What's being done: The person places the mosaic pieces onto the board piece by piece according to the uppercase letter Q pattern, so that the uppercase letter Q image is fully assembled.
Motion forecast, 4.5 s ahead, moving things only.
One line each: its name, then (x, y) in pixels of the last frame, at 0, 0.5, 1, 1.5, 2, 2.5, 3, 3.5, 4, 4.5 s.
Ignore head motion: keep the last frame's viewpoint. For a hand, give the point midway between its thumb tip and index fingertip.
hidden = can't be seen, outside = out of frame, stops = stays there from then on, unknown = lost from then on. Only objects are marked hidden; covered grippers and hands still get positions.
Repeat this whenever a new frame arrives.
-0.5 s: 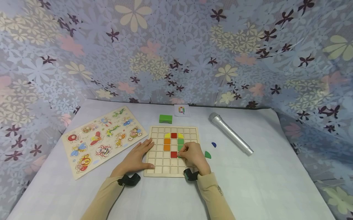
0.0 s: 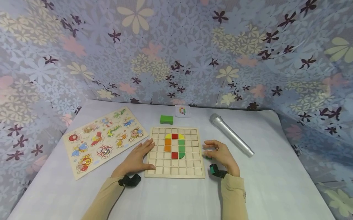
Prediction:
green quarter-circle mosaic piece: (208, 156) (207, 155) (206, 153) (202, 151) (193, 144) (171, 150) (168, 155) stops
right hand: (207, 147) (211, 152) (207, 152) (207, 146) (197, 140) (176, 149) (173, 154) (203, 139) (217, 143) (218, 143)

